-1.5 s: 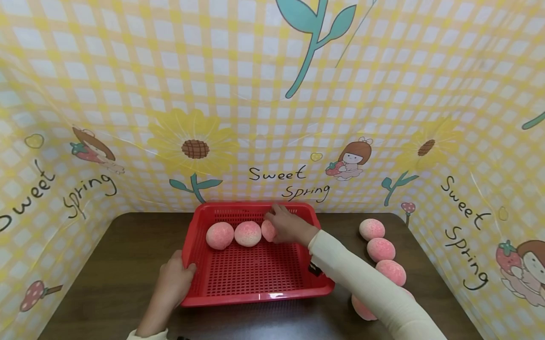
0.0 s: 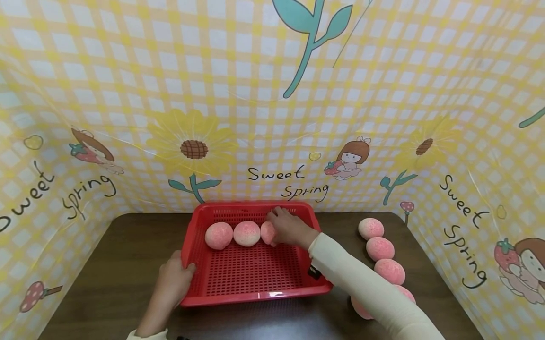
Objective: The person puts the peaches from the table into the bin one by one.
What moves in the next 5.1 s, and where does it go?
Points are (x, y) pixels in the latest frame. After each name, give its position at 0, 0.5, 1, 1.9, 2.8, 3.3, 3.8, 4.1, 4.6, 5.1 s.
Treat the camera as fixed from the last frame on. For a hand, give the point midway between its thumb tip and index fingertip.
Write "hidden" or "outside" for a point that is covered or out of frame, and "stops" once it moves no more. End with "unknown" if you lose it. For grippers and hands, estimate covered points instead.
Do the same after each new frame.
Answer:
pink peach: (364, 306) (364, 306) (364, 306) (364, 306) (364, 306) (364, 302) (355, 297) (348, 280) (336, 247) (299, 235)
right hand: (260, 231) (266, 225) (284, 230) (326, 268) (349, 309) (346, 305) (339, 301) (331, 280) (316, 247) (284, 234)

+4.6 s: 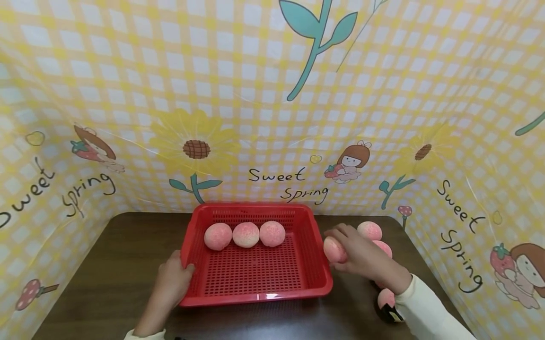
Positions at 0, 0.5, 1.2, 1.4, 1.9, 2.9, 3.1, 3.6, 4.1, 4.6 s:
pink peach: (336, 249) (301, 236) (261, 228) (249, 231) (227, 243) (213, 256) (213, 256) (210, 259) (211, 260) (216, 260)
right hand: (316, 249) (284, 236) (244, 230) (235, 233) (212, 243) (200, 257) stops

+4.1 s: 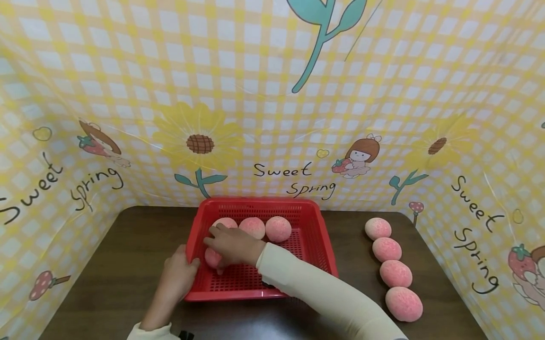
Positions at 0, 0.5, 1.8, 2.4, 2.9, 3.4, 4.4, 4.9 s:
pink peach: (216, 255) (221, 256) (220, 258) (232, 253) stops
right hand: (203, 257) (203, 253) (209, 255) (216, 249) (217, 244) (256, 213) (362, 232) (362, 228)

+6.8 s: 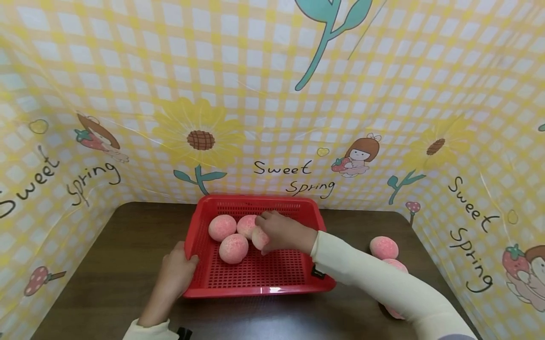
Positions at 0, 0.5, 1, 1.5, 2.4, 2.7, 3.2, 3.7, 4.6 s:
pink peach: (262, 237) (261, 244) stops
pink peach: (384, 248) (384, 248) (384, 248) (384, 248) (384, 248) (384, 248) (382, 248) (381, 247) (342, 217)
right hand: (250, 237) (247, 242) (247, 249) (249, 249) (348, 224) (366, 234) (361, 246) (362, 245) (322, 215)

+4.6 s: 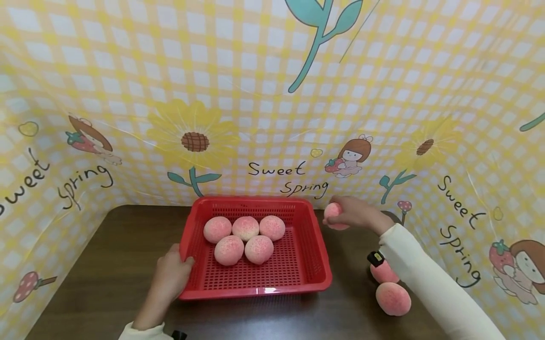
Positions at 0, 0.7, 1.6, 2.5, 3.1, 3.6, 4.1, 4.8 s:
pink peach: (336, 216) (256, 229) (203, 273) (205, 277) (206, 276) (211, 274) stops
right hand: (316, 215) (242, 224) (190, 270) (196, 272) (196, 274) (218, 251) (329, 233) (369, 268)

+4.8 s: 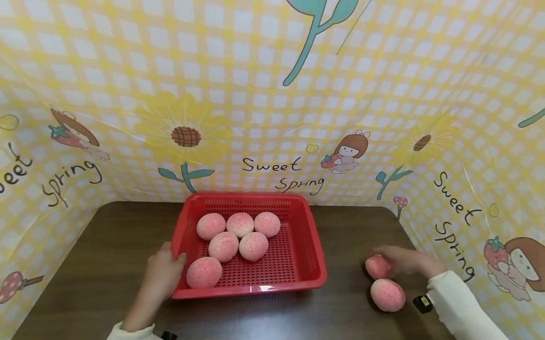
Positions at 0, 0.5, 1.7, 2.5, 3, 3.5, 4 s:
pink peach: (380, 266) (378, 265) (266, 236) (234, 268) (235, 271) stops
right hand: (364, 265) (361, 263) (255, 235) (222, 266) (221, 271) (220, 271) (249, 243)

